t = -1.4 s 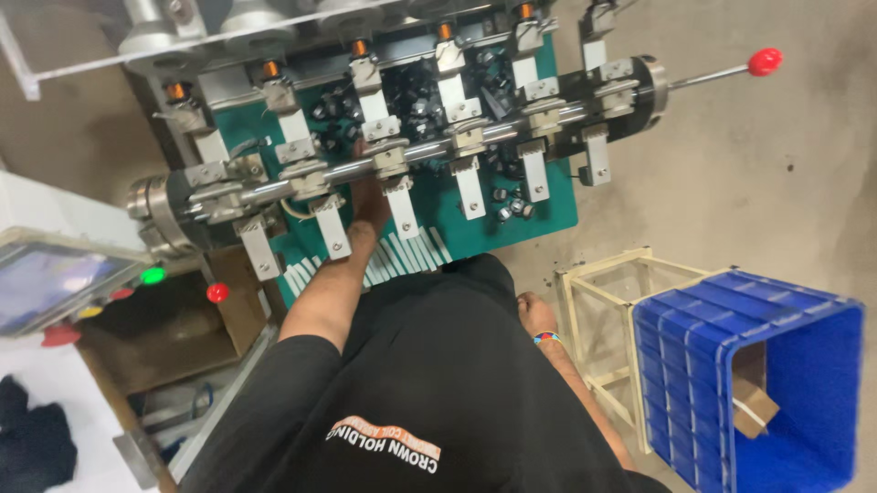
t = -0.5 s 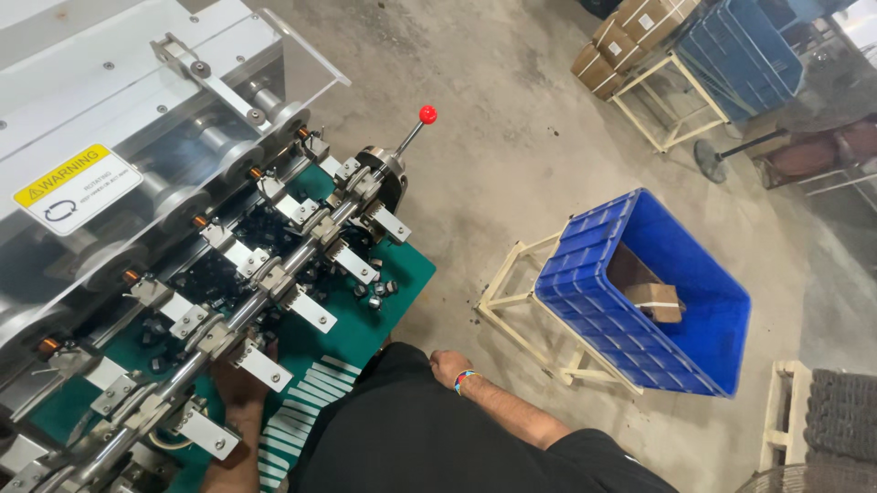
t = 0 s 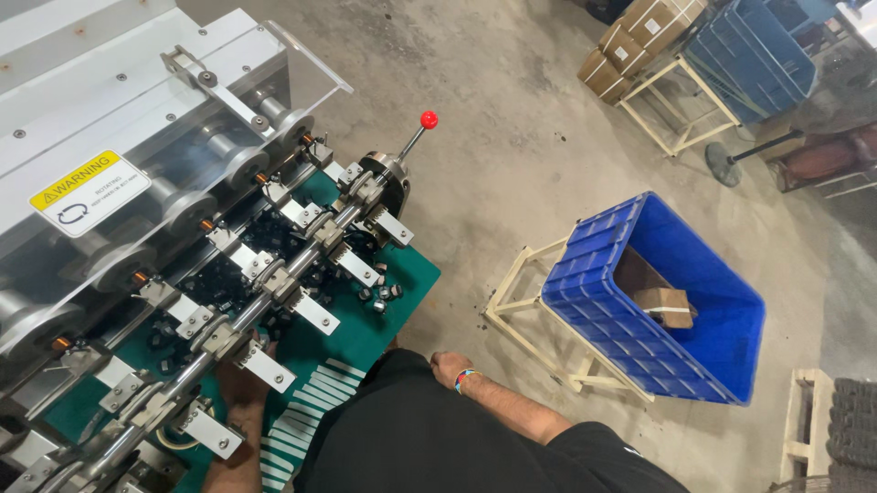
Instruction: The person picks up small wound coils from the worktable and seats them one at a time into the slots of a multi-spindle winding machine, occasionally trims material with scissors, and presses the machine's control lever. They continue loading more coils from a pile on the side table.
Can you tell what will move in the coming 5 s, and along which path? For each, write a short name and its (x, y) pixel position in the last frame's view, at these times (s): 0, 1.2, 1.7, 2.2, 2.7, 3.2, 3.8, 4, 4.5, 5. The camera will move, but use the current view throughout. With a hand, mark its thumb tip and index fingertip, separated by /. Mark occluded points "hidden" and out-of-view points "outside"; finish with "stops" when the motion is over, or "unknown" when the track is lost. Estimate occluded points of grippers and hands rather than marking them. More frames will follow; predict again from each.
black plastic bobbin: hidden hidden hidden (427, 271) (406, 245) stops
black plastic bobbin: hidden hidden hidden hidden hidden hidden (387, 310) (381, 312) (372, 282) (375, 283)
handful of black bobbins: hidden (323, 381) (321, 358) (409, 309) (400, 319) (388, 310) (376, 330) (371, 332) (348, 348) (348, 356)
left hand: (274, 343)/(253, 327) (301, 352)/(321, 343) (295, 337)/(319, 331) (400, 280)/(414, 288) (396, 301)/(388, 297) (401, 301)/(383, 296) (387, 321)/(370, 294) (380, 327)/(356, 301) (365, 339)/(353, 331) (362, 335)/(344, 329)
right hand: (427, 362)/(427, 361) (341, 340)/(336, 333) (390, 319)/(379, 298) (416, 289)/(403, 276) (397, 250)/(391, 254) (400, 248)/(386, 264) (387, 302)/(374, 308) (383, 307)/(373, 308) (372, 285)/(367, 284) (370, 313)/(359, 320)

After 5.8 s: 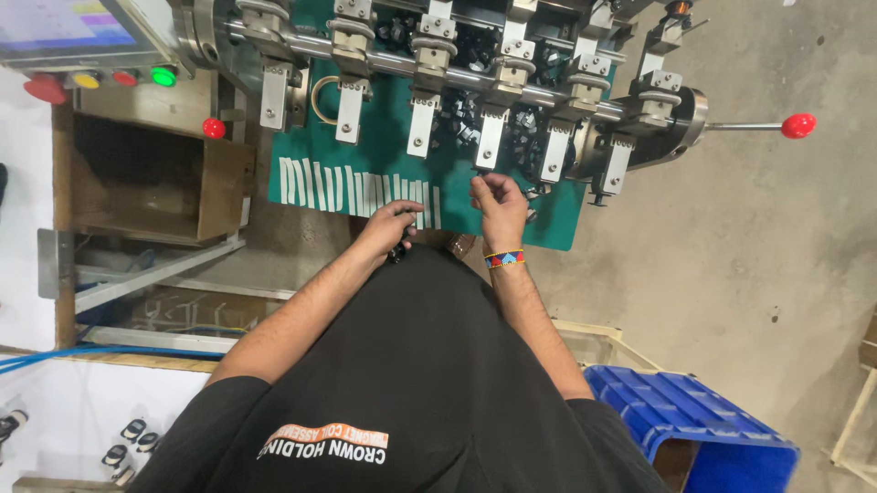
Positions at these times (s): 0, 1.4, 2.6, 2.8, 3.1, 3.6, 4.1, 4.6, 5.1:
bunch of taped coils: (536, 196) (536, 196) (536, 196) (536, 196) (536, 196) (536, 196) (536, 196) (520, 194) (516, 191)
black plastic bobbin: hidden (400, 184) (346, 152) stops
black plastic bobbin: hidden (352, 217) (299, 191) (300, 178) (299, 168) (290, 143) (275, 140) stops
left hand: (417, 211)/(424, 206) (379, 200)/(387, 180) (330, 199)/(319, 176) (313, 196)/(306, 156) (307, 193)/(273, 152) (316, 236)/(309, 220) (286, 271)/(282, 272) (352, 231)/(338, 229) (364, 309)/(353, 317)
right hand: (477, 181)/(482, 179) (409, 194)/(410, 188) (379, 158)/(374, 160) (344, 187)/(342, 178) (324, 174)/(321, 172) (313, 144)/(311, 146) (449, 194)/(478, 182) (486, 192)/(517, 171) (493, 209)/(496, 183)

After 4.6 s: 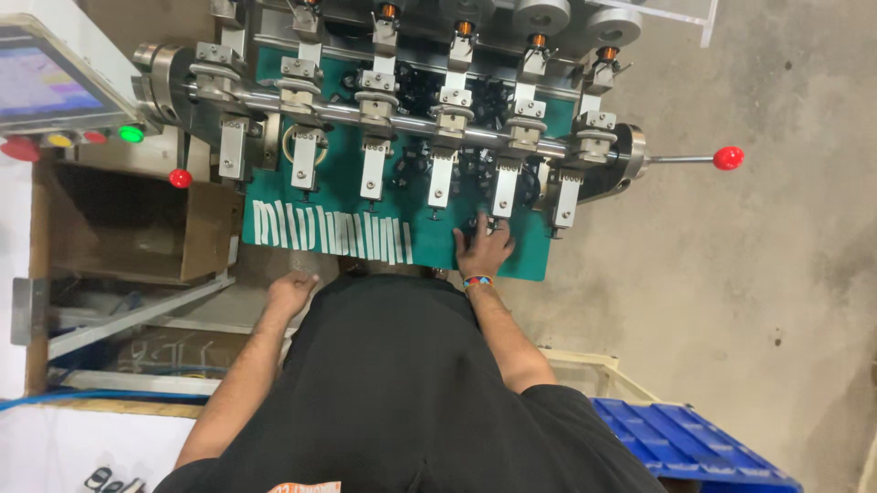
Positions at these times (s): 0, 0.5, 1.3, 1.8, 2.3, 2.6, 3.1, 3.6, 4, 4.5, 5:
bunch of taped coils: (486, 227) (486, 224) (470, 219) (460, 221) (446, 214) (415, 207) (211, 403) (108, 492) (108, 492) (108, 492) hidden
left hand: (323, 269)/(311, 266) (339, 346)/(329, 354) (352, 377)/(352, 376) (336, 393)/(341, 390) (327, 413)/(327, 414) (302, 418)/(299, 418) (282, 444)/(284, 441) (287, 445)/(290, 443) (293, 379)/(297, 378) (348, 270)/(345, 269) (346, 166)/(324, 144)
right hand: (454, 226)/(482, 205) (464, 243)/(465, 217) (460, 244)/(457, 224) (450, 233)/(450, 212) (435, 222)/(441, 199) (394, 215)/(403, 200) (216, 423)/(196, 414) (195, 440)/(169, 436) (427, 292)/(433, 278) (466, 328)/(470, 325) (475, 324)/(474, 320)

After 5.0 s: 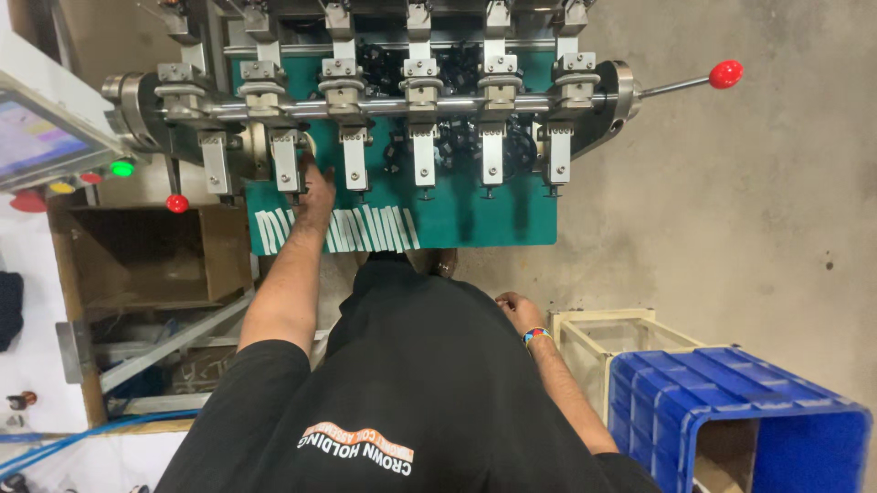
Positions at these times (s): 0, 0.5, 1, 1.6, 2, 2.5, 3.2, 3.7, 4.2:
roll of masking tape: (299, 147) (315, 155) (461, 239) (486, 296) (481, 303) (480, 300) (479, 280) (485, 271) (466, 286)
left hand: (336, 160)/(310, 141) (331, 160)/(324, 150) (439, 243)/(439, 219) (401, 76)/(365, 30) (407, 96)/(387, 64) (353, 87)/(329, 51) (403, 155)/(374, 123) (453, 214)/(439, 177) (455, 273)/(450, 265)
right hand: (497, 298)/(496, 295) (442, 235)/(442, 226) (456, 261)/(462, 252) (477, 313)/(485, 309) (469, 318)/(478, 313) (470, 315)/(478, 311) (470, 296)/(479, 290) (480, 290)/(489, 283) (468, 299)/(472, 294)

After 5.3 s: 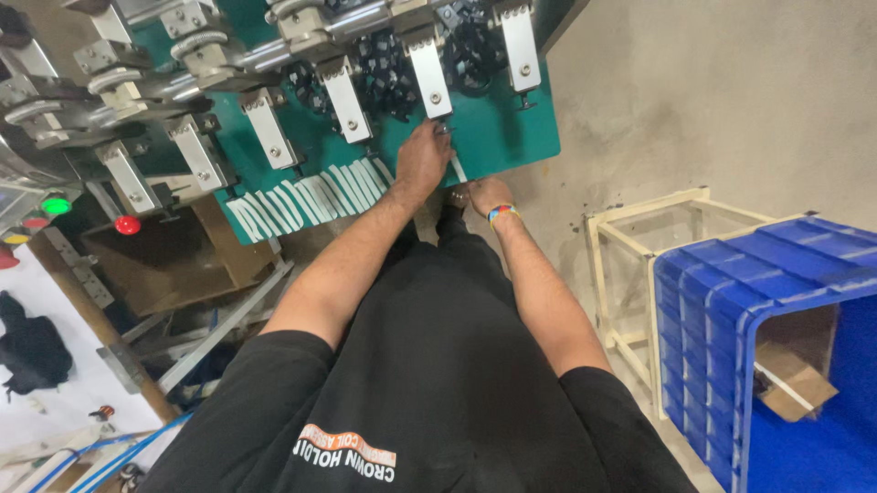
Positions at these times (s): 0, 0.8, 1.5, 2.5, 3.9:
roll of masking tape: (473, 200) (477, 210) (471, 221) (457, 231) (456, 219)
left hand: (455, 145)/(442, 127) (458, 147)/(449, 142) (468, 219)/(456, 196) (457, 218)/(445, 195) (431, 158)/(420, 153)
right hand: (461, 171)/(466, 185) (473, 186)/(468, 202) (457, 229)/(463, 217) (441, 231)/(446, 222) (448, 200)/(443, 215)

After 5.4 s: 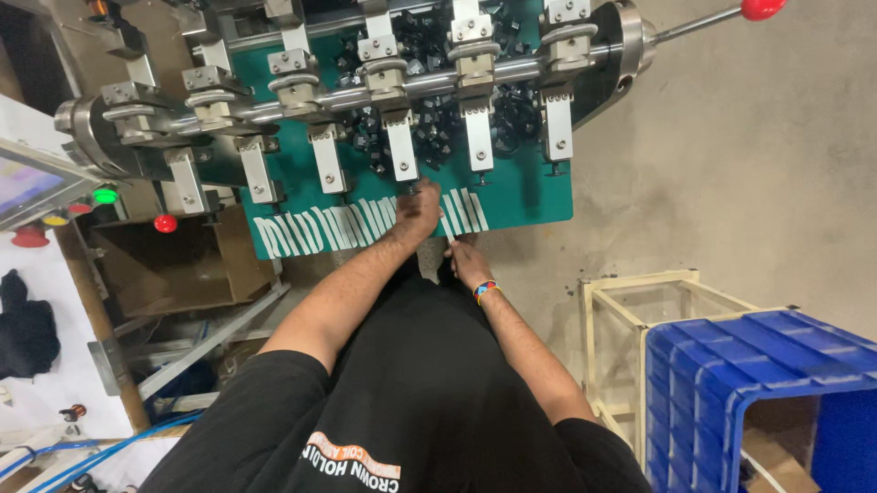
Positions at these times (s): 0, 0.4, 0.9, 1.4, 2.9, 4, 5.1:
roll of masking tape: (454, 260) (449, 256) (448, 274) (446, 251) hidden (427, 263) (466, 294)
strip of masking tape: hidden hidden (437, 246) (435, 219) stops
left hand: (448, 207)/(438, 189) (445, 212)/(436, 183) (442, 224)/(429, 216) (425, 184)/(421, 179) (421, 207)/(409, 199) (411, 208)/(405, 198) (443, 204)/(438, 185)
right hand: (448, 229)/(439, 247) (437, 254)/(441, 260) (438, 253)/(435, 265) (431, 231)/(432, 246) (435, 235)/(425, 251) (427, 247)/(419, 256) (457, 278)/(463, 284)

